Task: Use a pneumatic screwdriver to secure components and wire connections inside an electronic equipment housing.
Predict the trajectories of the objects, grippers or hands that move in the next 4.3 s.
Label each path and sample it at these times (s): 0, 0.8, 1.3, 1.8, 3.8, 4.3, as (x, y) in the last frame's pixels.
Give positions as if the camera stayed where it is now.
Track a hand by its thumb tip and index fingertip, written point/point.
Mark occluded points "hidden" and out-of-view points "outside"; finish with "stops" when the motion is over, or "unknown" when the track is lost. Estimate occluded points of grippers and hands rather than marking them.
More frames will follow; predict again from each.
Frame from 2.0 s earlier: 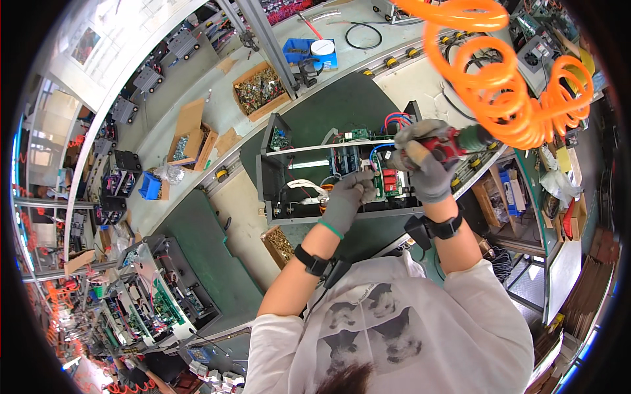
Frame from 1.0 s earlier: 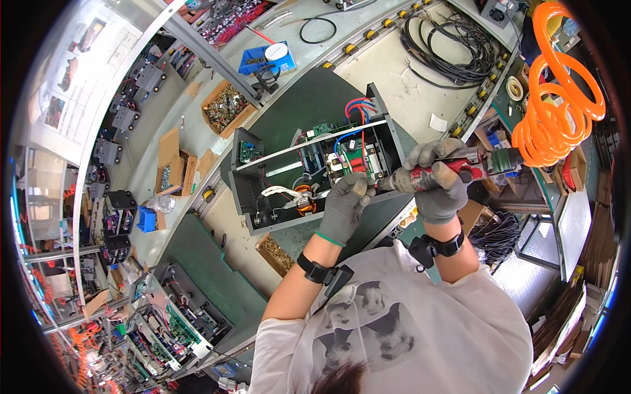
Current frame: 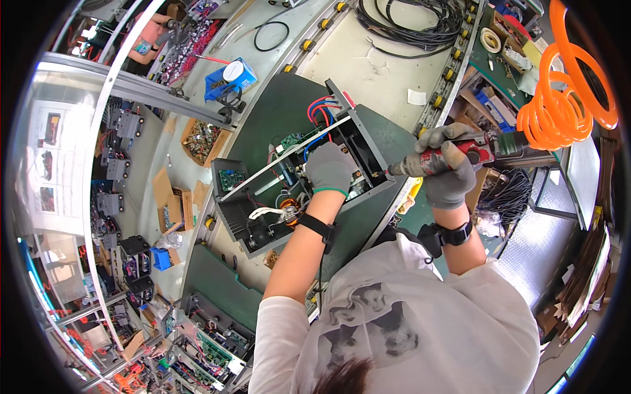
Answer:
red pneumatic screwdriver with orange coiled hose: (452, 157) (411, 134) (383, 144) (352, 136) (372, 84) (431, 141)
grey equipment housing with circuit boards: (296, 172) (296, 172) (296, 172) (296, 172) (286, 180) (318, 169)
dark green conveyor pallet: (291, 123) (291, 123) (291, 123) (291, 123) (291, 123) (319, 193)
small brass screw: (376, 174) (339, 158) hidden hidden hidden hidden
left hand: (343, 153)/(332, 160) (339, 157)/(333, 158) (337, 155)/(333, 158) (338, 152)/(332, 156) (233, 242)/(231, 246) (283, 249)/(271, 246)
right hand: (449, 151)/(450, 133) (389, 135)/(395, 119) (354, 152)/(358, 136) (324, 153)/(326, 135) (352, 103)/(355, 92) (409, 151)/(416, 142)

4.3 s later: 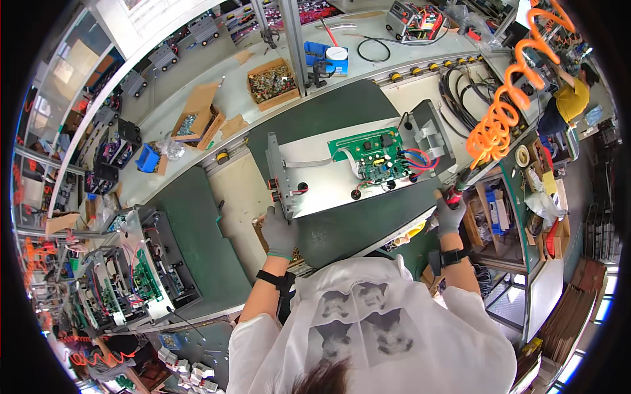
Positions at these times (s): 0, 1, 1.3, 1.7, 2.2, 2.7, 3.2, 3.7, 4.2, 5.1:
red pneumatic screwdriver with orange coiled hose: (455, 194) (404, 235) (380, 244) (354, 241) (345, 250) (360, 256) (407, 286) (411, 300) (405, 286) (343, 261)
grey equipment housing with circuit boards: (357, 169) (488, 106) stops
dark green conveyor pallet: (350, 187) (463, 110) stops
dark green conveyor pallet: (187, 241) (187, 241) (194, 226) (191, 237) (213, 229) (238, 218) (270, 203) (305, 185) (294, 192) (253, 229)
grey equipment housing with green board and fan grille: (146, 266) (146, 266) (149, 257) (145, 261) (156, 258) (178, 254) (216, 239) (255, 221) (256, 205) (220, 239)
left hand: (290, 216)/(281, 206) (333, 206)/(324, 186) (247, 251)/(234, 247) (242, 294)/(218, 280) (268, 284)/(238, 270) (299, 266)/(271, 255) (325, 249)/(292, 232) (354, 230)/(328, 213) (315, 280)/(307, 270) (231, 278)/(234, 275)
right hand: (435, 194)/(443, 190) (393, 241)/(399, 233) (373, 251)/(379, 236) (345, 255)/(348, 243) (339, 264)/(343, 252) (355, 272)/(359, 258) (399, 296)/(405, 285) (406, 309)/(410, 299) (395, 299)/(400, 288) (325, 256)/(335, 250)

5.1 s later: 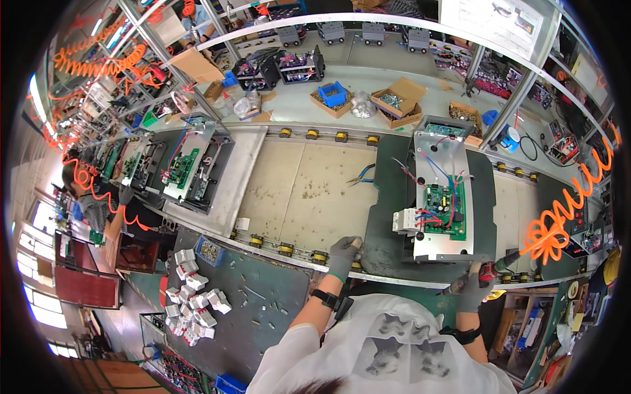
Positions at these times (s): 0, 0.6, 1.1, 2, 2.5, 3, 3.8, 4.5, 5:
red pneumatic screwdriver with orange coiled hose: (483, 273) (521, 278) (546, 281) (555, 286) (542, 287) (532, 285) (497, 295) (455, 286) (459, 312)
dark green conveyor pallet: (429, 212) (436, 219) (466, 224) (479, 221) (463, 222) (450, 220) (456, 218) stops
grey equipment housing with green board and fan grille: (442, 197) (450, 206) (493, 215) (503, 211) (489, 212) (473, 208) stops
left hand: (358, 241)/(358, 241) (376, 251)/(370, 252) (398, 249)/(400, 245) (309, 208)/(305, 203) (293, 208)/(292, 207) (314, 217)/(313, 212) (403, 259)/(405, 263) (432, 261)/(439, 268) (421, 266)/(426, 267)
right hand: (475, 262)/(481, 262) (485, 265)/(492, 267) (534, 270)/(540, 274) (542, 276)/(540, 283) (530, 277)/(531, 283) (520, 274)/(522, 278) (516, 297)/(516, 286) (470, 319)/(479, 303) (474, 308)/(448, 319)

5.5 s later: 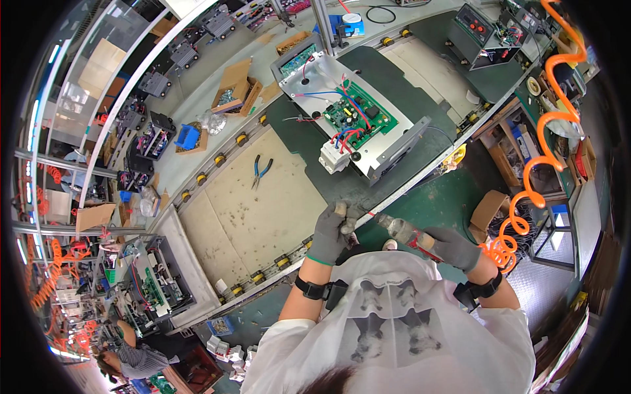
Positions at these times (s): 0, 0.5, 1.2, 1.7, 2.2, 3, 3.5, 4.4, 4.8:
red pneumatic screwdriver with orange coiled hose: (414, 237) (404, 240) (412, 238) (422, 235) (427, 235) (435, 229) (442, 235) (438, 170) (426, 138)
white circuit breaker: (333, 158) (333, 158) (333, 158) (347, 169) (349, 171) (381, 89) (382, 130) (390, 147) (396, 146)
small brass screw: (350, 219) (353, 217) (362, 195) (384, 187) (396, 182) (413, 178) (426, 183) (427, 117) (421, 79)
left hand: (342, 205)/(351, 204) (342, 209)/(351, 209) (338, 176)/(310, 153) (339, 174)/(336, 161) (331, 167)/(349, 168) (358, 100)/(364, 94) (373, 136)/(356, 130) (371, 121)/(362, 125) (373, 123)/(367, 129)
right hand: (420, 238)/(417, 244) (409, 246)/(413, 248) (415, 242)/(413, 247) (425, 235)/(420, 244) (430, 232)/(425, 243) (440, 234)/(432, 242) (447, 236)/(437, 246) (431, 187)/(433, 186) (408, 159)/(428, 144)

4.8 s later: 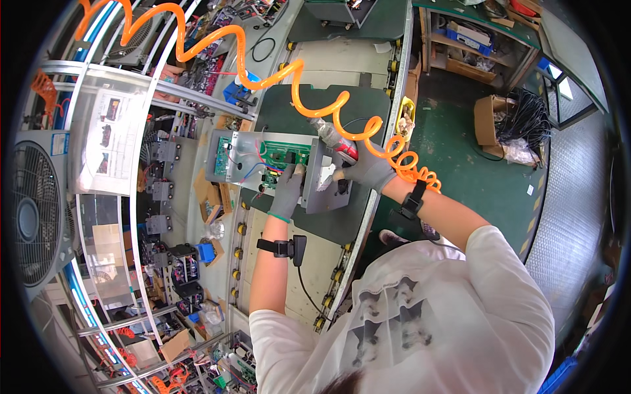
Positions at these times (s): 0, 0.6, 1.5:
red pneumatic screwdriver with orange coiled hose: (340, 144) (360, 146) (391, 208)
small brass screw: (293, 104) (311, 103) hidden
left hand: (297, 165)/(301, 169) (320, 194)/(301, 177) (309, 194)/(298, 181)
right hand: (335, 178)/(349, 145) (353, 175)/(367, 144) (397, 229)/(402, 221)

